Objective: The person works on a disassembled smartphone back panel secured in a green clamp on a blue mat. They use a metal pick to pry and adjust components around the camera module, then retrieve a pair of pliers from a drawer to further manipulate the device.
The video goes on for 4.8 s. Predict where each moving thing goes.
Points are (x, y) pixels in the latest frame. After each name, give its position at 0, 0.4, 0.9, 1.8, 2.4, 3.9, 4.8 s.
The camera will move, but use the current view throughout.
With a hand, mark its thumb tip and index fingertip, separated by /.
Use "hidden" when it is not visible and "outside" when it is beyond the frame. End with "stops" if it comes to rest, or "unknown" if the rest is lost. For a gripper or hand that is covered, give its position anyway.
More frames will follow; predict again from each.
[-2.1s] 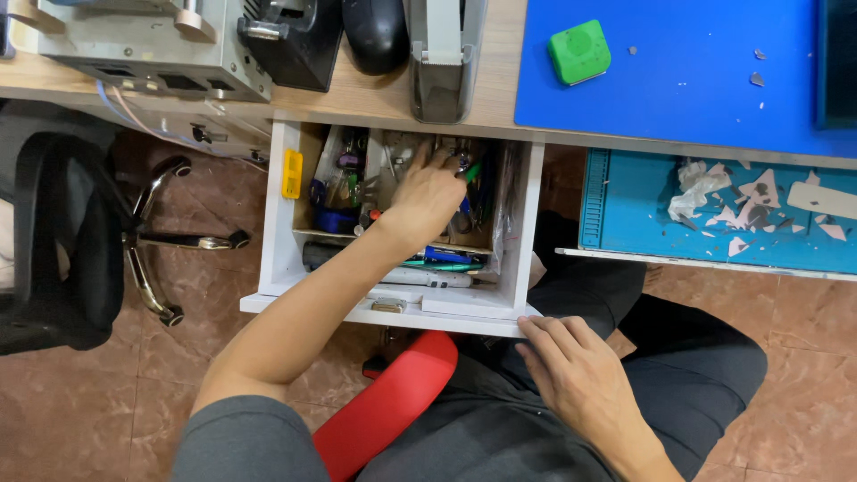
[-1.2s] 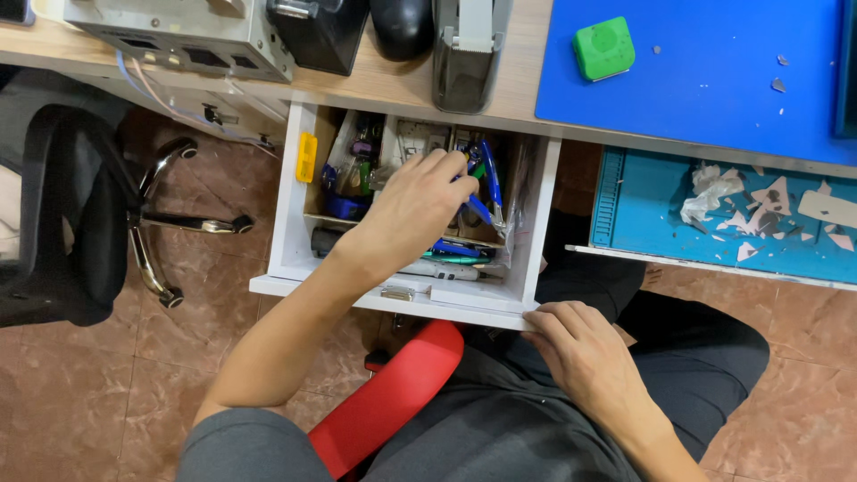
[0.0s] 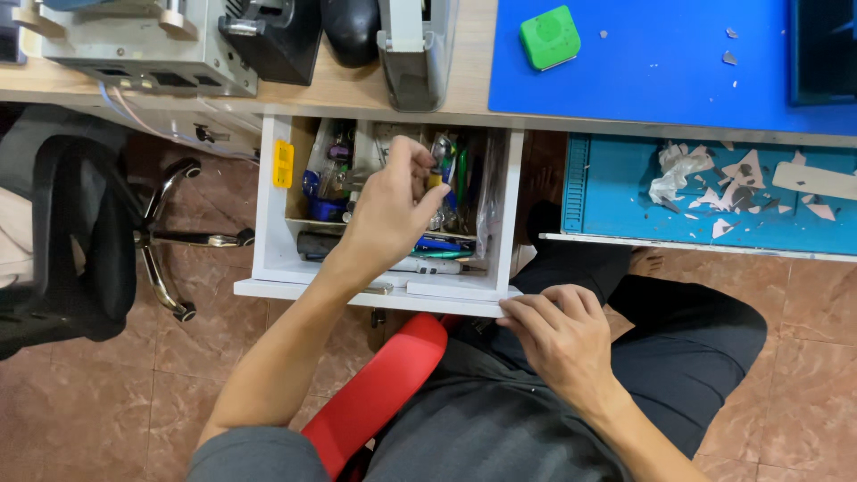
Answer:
white drawer: (383, 222) (383, 205) (374, 159) stops
yellow-handled cutting pliers: (435, 174) (473, 187) (772, 150) outside outside outside outside
left hand: (444, 188)/(428, 171) (482, 221)/(459, 185) (766, 190)/(745, 160) outside outside outside outside
right hand: (500, 314)/(507, 302) (525, 239)/(535, 232) (778, 220)/(793, 134) outside outside outside outside

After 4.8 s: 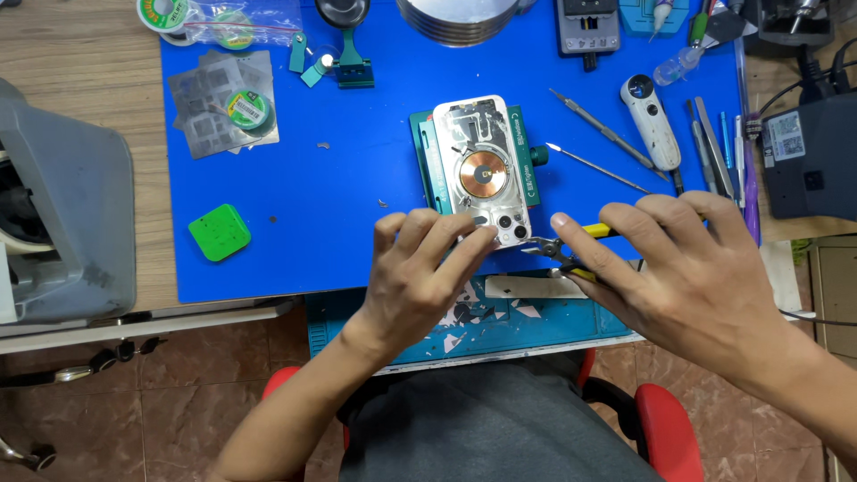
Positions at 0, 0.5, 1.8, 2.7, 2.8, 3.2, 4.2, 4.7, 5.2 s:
yellow-handled cutting pliers: (565, 250) (583, 264) (583, 219) (564, 217) stops
smartphone with exposed back: (482, 174) (486, 174) (454, 191) stops
green phone clamp: (474, 173) (477, 176) (447, 195) (439, 195) stops
left hand: (495, 240)/(489, 229) (432, 99)/(436, 74) (447, 215)/(437, 172) (522, 229)/(501, 142) (523, 229)/(502, 144) (523, 227)/(505, 197) (522, 227)/(523, 197) (523, 228)/(513, 187) (521, 227)/(515, 204)
right hand: (566, 277)/(563, 221) (607, 266)/(545, 247) (562, 245)/(576, 181) (551, 238)/(561, 181) (551, 238)/(563, 182) (553, 239)/(563, 184) (559, 234)/(552, 187) stops

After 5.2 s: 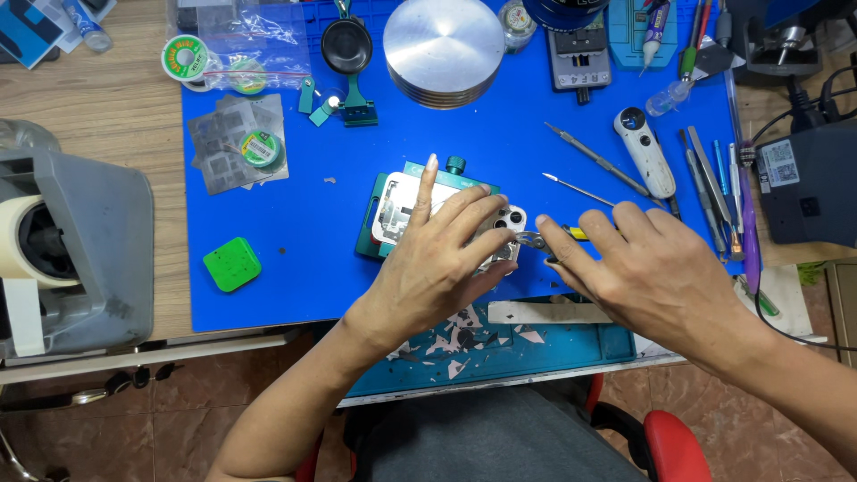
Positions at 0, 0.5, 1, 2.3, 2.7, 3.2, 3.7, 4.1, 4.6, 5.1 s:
yellow-handled cutting pliers: (556, 242) (554, 240) (555, 240) (592, 237) (612, 246) (588, 257) (571, 244) (581, 240) (590, 245) (579, 244)
left hand: (515, 259)/(509, 237) (516, 258)/(514, 239) (518, 260)/(510, 243) (510, 235)/(514, 232) (526, 238)/(515, 241) (467, 344)/(488, 334) (500, 236)/(493, 242) (515, 231)/(510, 241) (533, 308)/(527, 300) (521, 242)/(517, 239)
right hand: (557, 266)/(547, 221) (559, 265)/(550, 220) (558, 263)/(550, 222) (582, 264)/(576, 206) (600, 271)/(603, 220) (572, 281)/(573, 223) (556, 266)/(563, 222) (566, 261)/(575, 217) (577, 269)/(585, 221) (566, 270)/(572, 221)

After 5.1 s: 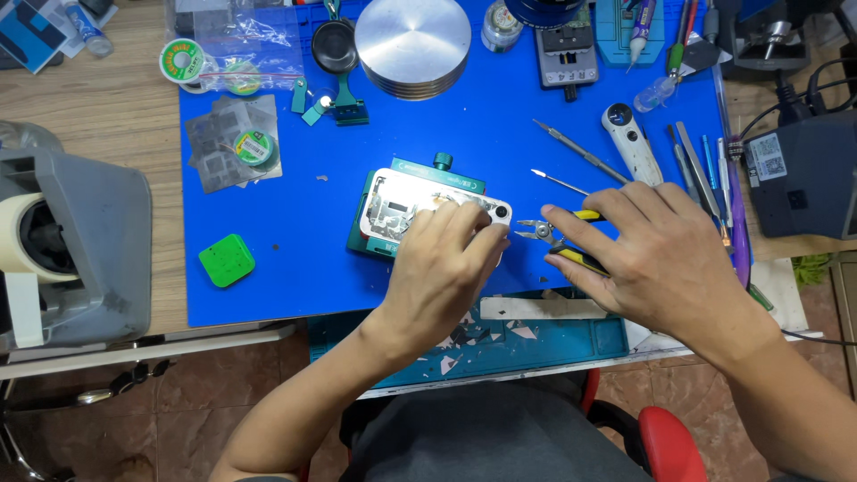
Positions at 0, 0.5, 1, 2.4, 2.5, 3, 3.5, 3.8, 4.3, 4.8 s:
yellow-handled cutting pliers: (558, 234) (559, 238) (527, 241) (547, 239) (546, 239) (539, 232) (540, 231) (541, 232) (587, 222) (578, 229)
left hand: (502, 234)/(497, 230) (512, 299)/(491, 294) (476, 211)/(465, 203) (488, 217)/(470, 226) (488, 218)/(470, 223) (484, 219)/(476, 215) (480, 222)/(475, 212) (482, 221)/(473, 213) (498, 244)/(502, 229) (488, 230)/(493, 226)
right hand: (547, 260)/(551, 212) (547, 264)/(551, 215) (515, 265)/(526, 221) (532, 261)/(541, 219) (531, 261)/(541, 217) (534, 246)/(534, 212) (569, 234)/(531, 212) (537, 260)/(533, 211) (569, 238)/(583, 198) (554, 248)/(574, 204)

